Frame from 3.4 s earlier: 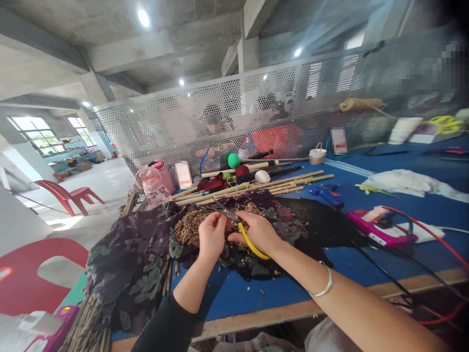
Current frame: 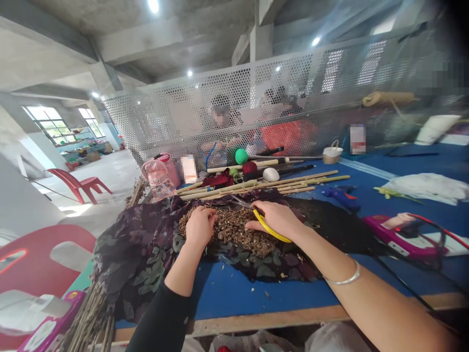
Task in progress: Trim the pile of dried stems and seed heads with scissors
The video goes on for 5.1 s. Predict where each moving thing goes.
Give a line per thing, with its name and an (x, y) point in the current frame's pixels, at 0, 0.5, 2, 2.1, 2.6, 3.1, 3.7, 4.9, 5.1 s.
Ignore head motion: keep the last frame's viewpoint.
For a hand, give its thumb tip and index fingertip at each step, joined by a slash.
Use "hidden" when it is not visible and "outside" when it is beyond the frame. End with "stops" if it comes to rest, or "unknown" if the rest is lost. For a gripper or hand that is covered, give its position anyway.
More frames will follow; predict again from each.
yellow-handled scissors: (256, 213) (259, 212) (253, 215) (253, 215) (250, 219) (248, 221) (247, 222) (254, 214) (260, 208)
left hand: (216, 216)/(217, 215) (214, 218)/(217, 216) (210, 214)/(211, 203) (213, 214)/(213, 203) (226, 210)/(222, 208) (231, 212)/(228, 211) (231, 214)/(228, 213) (217, 210)/(215, 205) (211, 206)/(211, 206)
right hand: (249, 222)/(252, 206) (250, 218)/(253, 204) (245, 221)/(247, 207) (245, 222)/(246, 207) (243, 228)/(243, 210) (240, 237)/(240, 212) (240, 229)/(244, 218) (244, 221)/(249, 204) (249, 213)/(254, 198)

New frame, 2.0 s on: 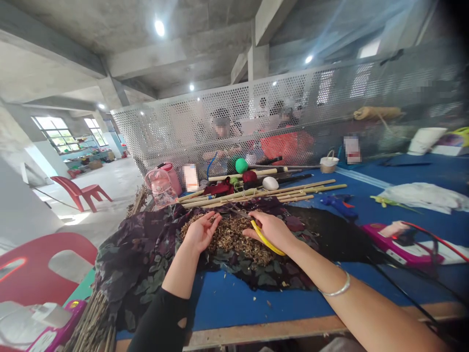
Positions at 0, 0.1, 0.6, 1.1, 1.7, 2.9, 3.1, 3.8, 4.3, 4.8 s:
yellow-handled scissors: (254, 223) (253, 223) (251, 227) (249, 228) (248, 230) (254, 222) (261, 215) (260, 216) (259, 218) (254, 222)
left hand: (212, 222)/(213, 211) (214, 221)/(214, 210) (227, 218)/(223, 216) (233, 220)/(229, 219) (232, 221)/(230, 221) (219, 218)/(217, 213) (213, 213)/(213, 213) (220, 241)/(222, 238) (221, 238)/(222, 239) (225, 222)/(227, 221)
right hand: (246, 229)/(247, 215) (246, 229)/(247, 215) (244, 236)/(244, 218) (241, 245)/(241, 220) (241, 237)/(245, 226) (245, 228)/(249, 212) (250, 221)/(255, 206) (251, 220)/(255, 207) (249, 222)/(253, 209) (246, 227)/(249, 212)

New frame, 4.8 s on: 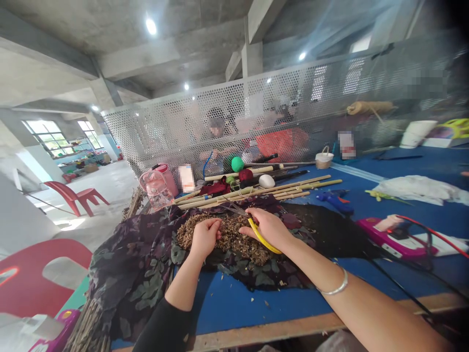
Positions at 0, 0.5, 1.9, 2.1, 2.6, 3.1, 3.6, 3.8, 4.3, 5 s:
yellow-handled scissors: (251, 221) (245, 228) (254, 219) (253, 220) (251, 222) (249, 222) (244, 229) stops
left hand: (221, 222)/(223, 221) (226, 221)/(228, 226) (223, 234)/(225, 227) (228, 238)/(230, 231) (225, 234)/(228, 234) (224, 219)/(225, 222) (231, 221)/(230, 221) (231, 221)/(231, 222) (227, 218)/(226, 220) (228, 223)/(229, 221)
right hand: (243, 227)/(245, 211) (238, 240)/(239, 219) (243, 227)/(246, 214) (243, 228)/(245, 214) (242, 229)/(243, 216) (241, 233)/(242, 217) (235, 245)/(236, 221) (234, 243)/(236, 224) (235, 238)/(238, 224) (235, 242)/(238, 221)

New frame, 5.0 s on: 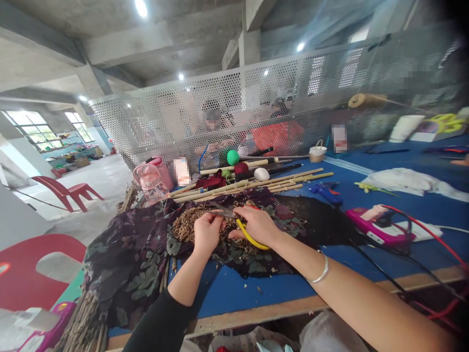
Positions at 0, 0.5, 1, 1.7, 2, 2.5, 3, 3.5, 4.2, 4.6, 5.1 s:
left hand: (223, 214)/(224, 213) (223, 215)/(224, 218) (217, 217)/(217, 211) (219, 213)/(218, 210) (216, 210)/(211, 207) (221, 215)/(216, 211) (221, 215)/(214, 211) (222, 214)/(214, 211) (221, 213)/(211, 210) (225, 216)/(213, 206) (224, 216)/(202, 202)
right hand: (230, 233)/(233, 213) (231, 232)/(235, 218) (233, 223)/(238, 212) (233, 223)/(237, 210) (231, 233)/(233, 212) (230, 234)/(232, 214) (230, 232)/(234, 213) (228, 233)/(232, 215) (229, 229)/(235, 217) (229, 235)/(233, 214) (231, 231)/(236, 215)

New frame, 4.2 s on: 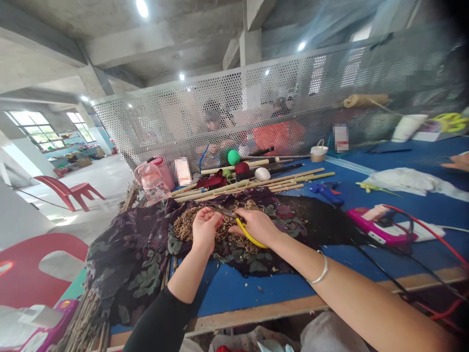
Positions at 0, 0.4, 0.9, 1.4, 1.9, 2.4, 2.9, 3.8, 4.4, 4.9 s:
left hand: (222, 213)/(212, 209) (225, 215)/(214, 205) (224, 216)/(203, 201) (221, 211)/(204, 204) (218, 212)/(205, 204) (222, 213)/(206, 204) (221, 212)/(205, 204) (222, 213)/(210, 205) stops

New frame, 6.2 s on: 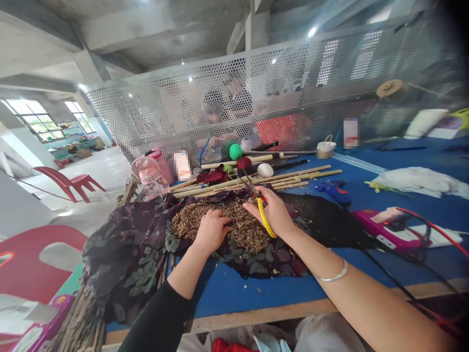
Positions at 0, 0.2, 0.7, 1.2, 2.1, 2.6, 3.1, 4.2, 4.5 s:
yellow-handled scissors: (259, 202) (259, 202) (258, 203) (256, 205) (240, 218) (239, 219) (239, 220) (249, 209) (247, 211)
left hand: (231, 229)/(234, 222) (227, 226)/(231, 223) (213, 214)/(216, 212) (209, 209)/(212, 207) (223, 213)/(219, 211) (224, 220)/(222, 216) (221, 218)/(223, 218) (219, 219)/(220, 221) (213, 208)/(213, 211)
right hand: (247, 204)/(252, 191) (247, 204)/(252, 191) (245, 206)/(251, 192) (244, 208)/(248, 194) (231, 226)/(234, 208) (230, 226)/(232, 209) (233, 224)/(233, 210) (244, 212)/(245, 201) (242, 215)/(243, 202)

